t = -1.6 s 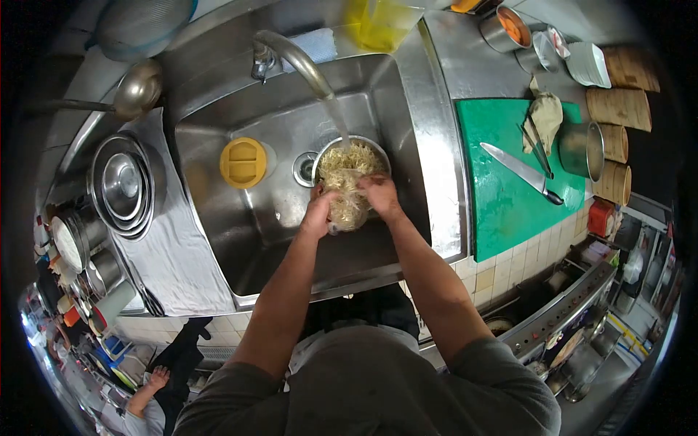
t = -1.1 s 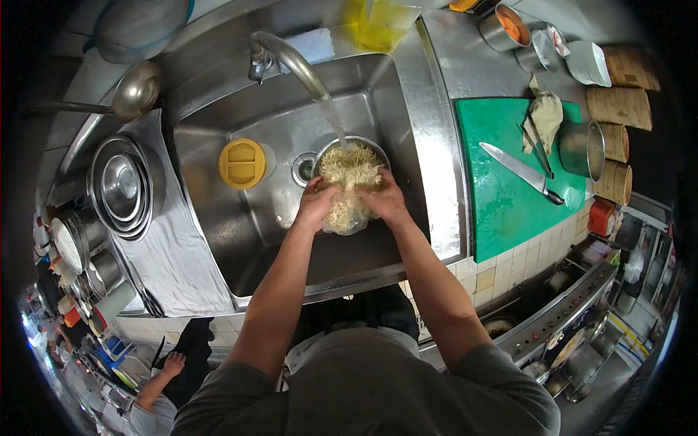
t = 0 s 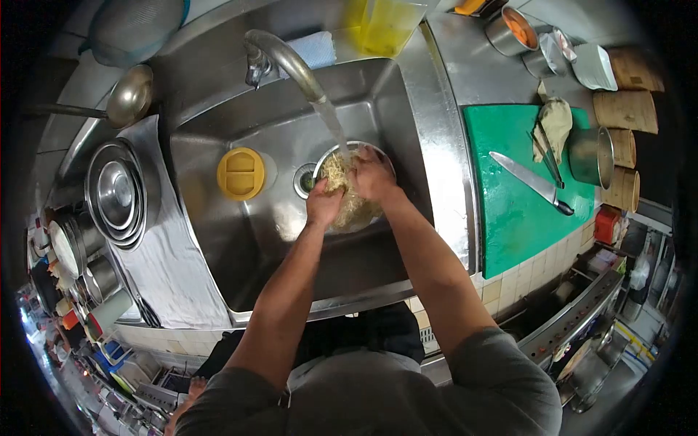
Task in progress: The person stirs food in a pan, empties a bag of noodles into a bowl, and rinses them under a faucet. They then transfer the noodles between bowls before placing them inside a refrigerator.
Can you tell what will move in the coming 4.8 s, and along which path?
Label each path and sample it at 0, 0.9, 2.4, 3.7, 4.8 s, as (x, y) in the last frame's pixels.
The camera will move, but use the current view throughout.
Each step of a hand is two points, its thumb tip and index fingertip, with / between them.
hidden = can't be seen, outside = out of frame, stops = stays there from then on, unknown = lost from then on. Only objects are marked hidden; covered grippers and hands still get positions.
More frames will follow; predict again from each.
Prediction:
clear plastic noodle bag: (349, 205) (347, 217) (352, 197) (348, 185) (351, 196)
left hand: (344, 186)/(331, 177) (333, 195)/(341, 196) (348, 185)/(338, 178) (345, 187)/(337, 176) (336, 191)/(335, 173)
right hand: (352, 166)/(358, 145) (364, 186)/(373, 173) (360, 210)/(356, 194) (356, 203)/(353, 190) (366, 201)/(363, 193)

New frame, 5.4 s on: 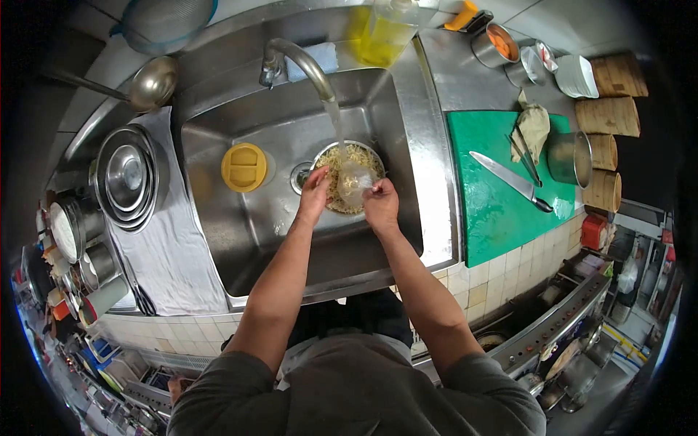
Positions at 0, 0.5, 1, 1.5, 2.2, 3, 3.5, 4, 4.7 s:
clear plastic noodle bag: (354, 184) (369, 180) (353, 182) (351, 195) (366, 184) (498, 272) hidden hidden hidden
metal colander full of noodles: (347, 174) (347, 174) (347, 174) (347, 174) (347, 174) (347, 174) (352, 178) (340, 150) (352, 156)
left hand: (331, 174)/(329, 166) (336, 176)/(326, 167) (339, 181)/(344, 167) (337, 181)/(342, 171) (326, 177)/(327, 176) (352, 130)/(354, 135) (369, 204)/(372, 175) (359, 171)/(365, 145) (349, 134)/(350, 127)
right hand: (367, 187)/(371, 187) (374, 188)/(378, 186) (361, 204)/(358, 201) (359, 187)/(371, 171) (373, 184)/(381, 167) (498, 278)/(505, 271) (503, 250)/(506, 250) (507, 261)/(513, 256) (374, 182)/(370, 173)

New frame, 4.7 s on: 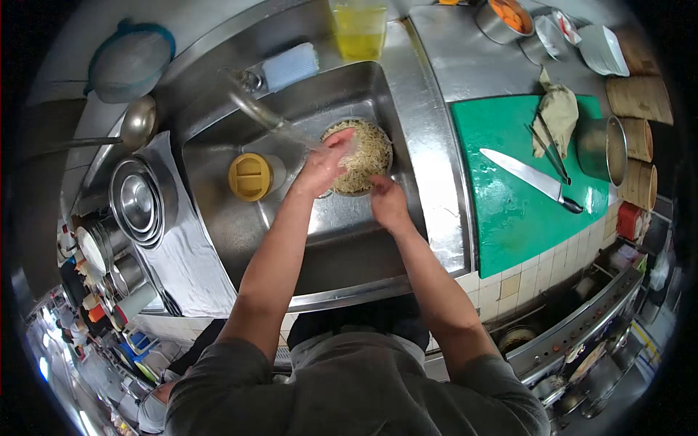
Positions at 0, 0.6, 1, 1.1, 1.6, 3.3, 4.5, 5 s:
perforated steel strainer bowl: hidden hidden hidden hidden hidden hidden (141, 314) (331, 182)
left hand: (341, 139)/(344, 130) (345, 169)/(318, 159) (294, 202)/(286, 198) (282, 199)/(274, 198) (291, 209)/(292, 209) (114, 227)/(112, 219) (159, 331)/(156, 328) (283, 182)/(280, 164)
right hand: (377, 186)/(373, 177) (342, 142)/(347, 122) (330, 164)/(325, 155) (314, 187)/(309, 179) (312, 202)/(312, 200) (345, 207)/(342, 186) (151, 203)/(152, 196) (550, 235)/(549, 223)

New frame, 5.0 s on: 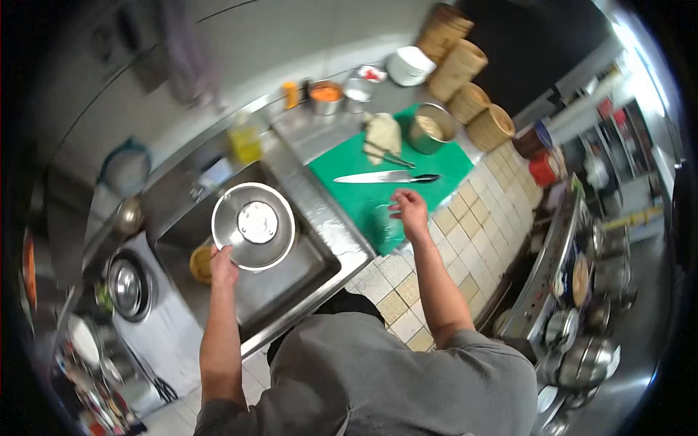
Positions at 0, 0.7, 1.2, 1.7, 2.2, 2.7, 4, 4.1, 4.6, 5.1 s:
perforated steel strainer bowl: (253, 226) (232, 268) (246, 262) (232, 279) (248, 274) (252, 287) stops
deep steel pot: (431, 128) (429, 127) (304, 223) (249, 300) (247, 294) (246, 218) (244, 236) (246, 237) (251, 220) (259, 230)
left hand: (228, 241)/(224, 231) (223, 296)/(217, 294) (232, 289)/(226, 277) (228, 306)/(227, 298) (242, 306)/(242, 307) (226, 267)/(228, 267) (226, 248)/(229, 246) (231, 255)/(231, 252) (239, 232)/(240, 228) (237, 212)/(239, 213)
right hand: (393, 193)/(391, 189) (426, 139)/(436, 137) (323, 248)/(330, 227) (248, 272)/(261, 297) (247, 271)/(264, 284) (257, 237)/(261, 223) (246, 252)/(248, 252) (247, 238)/(250, 236) (256, 209)/(259, 190) (268, 224)/(267, 199)

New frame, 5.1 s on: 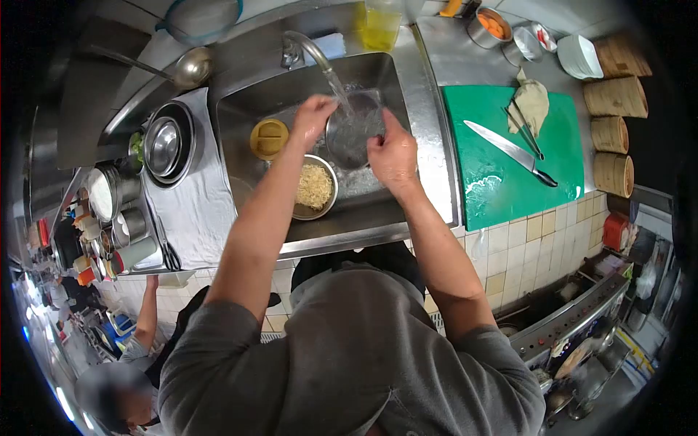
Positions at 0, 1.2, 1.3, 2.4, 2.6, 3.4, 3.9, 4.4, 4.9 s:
metal colander full of noodles: (360, 134) (360, 134) (360, 134) (360, 134) (360, 131) (311, 150) (270, 181) (265, 184) (289, 177)
deep steel pot: (354, 132) (390, 182) (409, 177) (500, 164) (500, 164) (500, 164) (486, 166) (373, 160) (355, 154)
left hand: (335, 100)/(337, 102) (280, 184)/(282, 181) (270, 170)/(270, 167) (323, 123)/(317, 117) (331, 136)/(331, 134) (289, 174)/(290, 163) (258, 211)/(255, 196) (257, 215)/(254, 198) (281, 203)/(278, 189)
right hand: (374, 136)/(387, 106) (391, 187)/(414, 185) (414, 193)/(438, 188) (353, 128)/(350, 129) (341, 103)/(338, 107) (484, 173)/(496, 155) (473, 201)/(472, 195) (378, 185)/(376, 182) (283, 206)/(276, 164)

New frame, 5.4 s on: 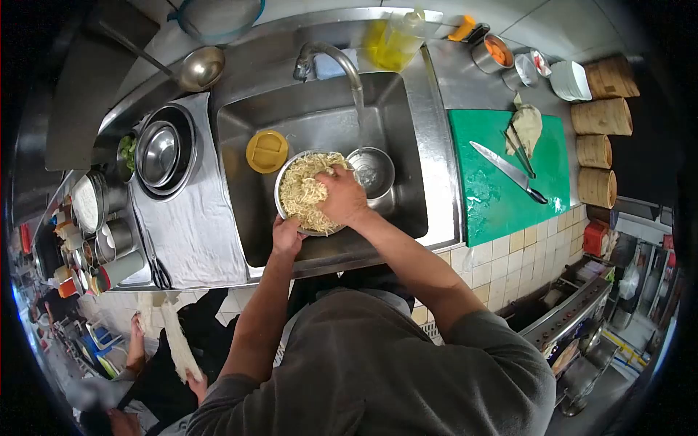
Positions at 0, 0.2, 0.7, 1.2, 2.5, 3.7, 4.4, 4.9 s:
metal colander full of noodles: (315, 193) (317, 192) (310, 184) (291, 190) (322, 185) (313, 173) (325, 169) (319, 166)
handful of pale noodles: (315, 191) (342, 176) (358, 186) (367, 185) (367, 185) hidden hidden hidden
left hand: (297, 214)/(296, 201) (298, 214)/(297, 200) (282, 221)/(281, 204) (281, 224)/(278, 208) (296, 207)/(297, 194) (284, 214)/(282, 198) (300, 205)/(297, 190) (297, 197)/(293, 186)
right hand: (322, 201)/(318, 175) (340, 189)/(342, 161) (363, 183)/(363, 169) (359, 147)/(359, 145) (313, 185)/(300, 172) (359, 178)/(358, 175) (325, 189)/(315, 173) (345, 177)/(338, 153)

